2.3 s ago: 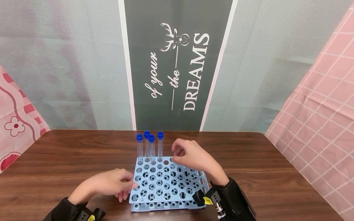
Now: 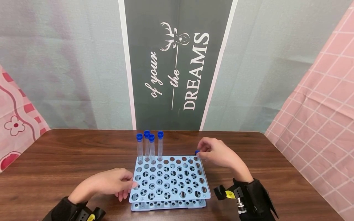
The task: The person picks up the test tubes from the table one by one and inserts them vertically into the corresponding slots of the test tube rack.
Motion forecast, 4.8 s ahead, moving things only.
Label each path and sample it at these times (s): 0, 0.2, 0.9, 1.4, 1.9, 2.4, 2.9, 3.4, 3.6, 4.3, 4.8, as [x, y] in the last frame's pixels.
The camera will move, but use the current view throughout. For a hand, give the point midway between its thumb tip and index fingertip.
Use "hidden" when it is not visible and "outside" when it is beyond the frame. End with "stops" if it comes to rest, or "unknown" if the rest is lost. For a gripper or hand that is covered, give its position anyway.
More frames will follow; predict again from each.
clear test tube with blue cap: [197, 153] [197, 153] [197, 153] [197, 153] [197, 153] [197, 153] [197, 153] [197, 153] [197, 153] [197, 153] [203, 168]
right hand: [202, 154] [203, 154] [206, 155] [207, 157] [207, 158] [206, 160] [206, 161] [206, 164] [205, 165] [204, 168] [205, 169]

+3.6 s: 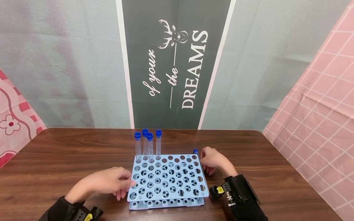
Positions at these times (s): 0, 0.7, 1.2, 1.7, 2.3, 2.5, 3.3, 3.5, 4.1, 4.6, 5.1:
clear test tube with blue cap: [196, 152] [196, 152] [202, 167] [203, 168] [204, 169] [204, 168] [206, 169] [205, 168] [206, 167] [207, 163] [207, 161]
right hand: [204, 163] [202, 167] [203, 167] [203, 168] [205, 167] [206, 166] [207, 167] [207, 167] [208, 164] [209, 160] [209, 158]

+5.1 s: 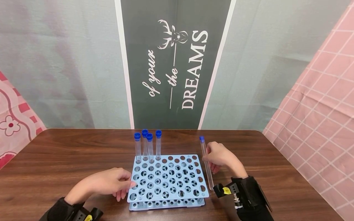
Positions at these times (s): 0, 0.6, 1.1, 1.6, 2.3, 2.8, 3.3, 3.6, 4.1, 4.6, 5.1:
clear test tube with blue cap: [207, 163] [207, 162] [209, 162] [209, 161] [208, 159] [208, 155] [208, 153] [208, 152] [207, 151] [206, 150] [203, 147]
right hand: [209, 160] [210, 159] [211, 159] [211, 158] [211, 156] [211, 153] [211, 151] [211, 150] [210, 150] [209, 148] [207, 145]

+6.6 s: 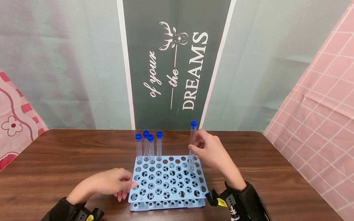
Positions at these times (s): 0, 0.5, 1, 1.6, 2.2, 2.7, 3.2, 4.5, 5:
clear test tube with blue cap: [192, 147] [185, 146] [180, 145] [175, 144] [171, 143] [168, 142] [167, 144] [166, 148] [166, 150]
right hand: [196, 145] [189, 146] [183, 145] [179, 143] [174, 143] [170, 143] [170, 144] [170, 152] [170, 153]

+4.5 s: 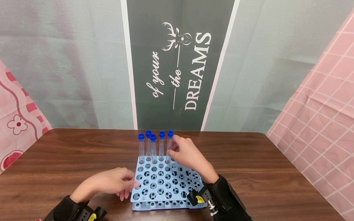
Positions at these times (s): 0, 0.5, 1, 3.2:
right hand: [172, 152] [172, 154] [172, 154] [192, 151]

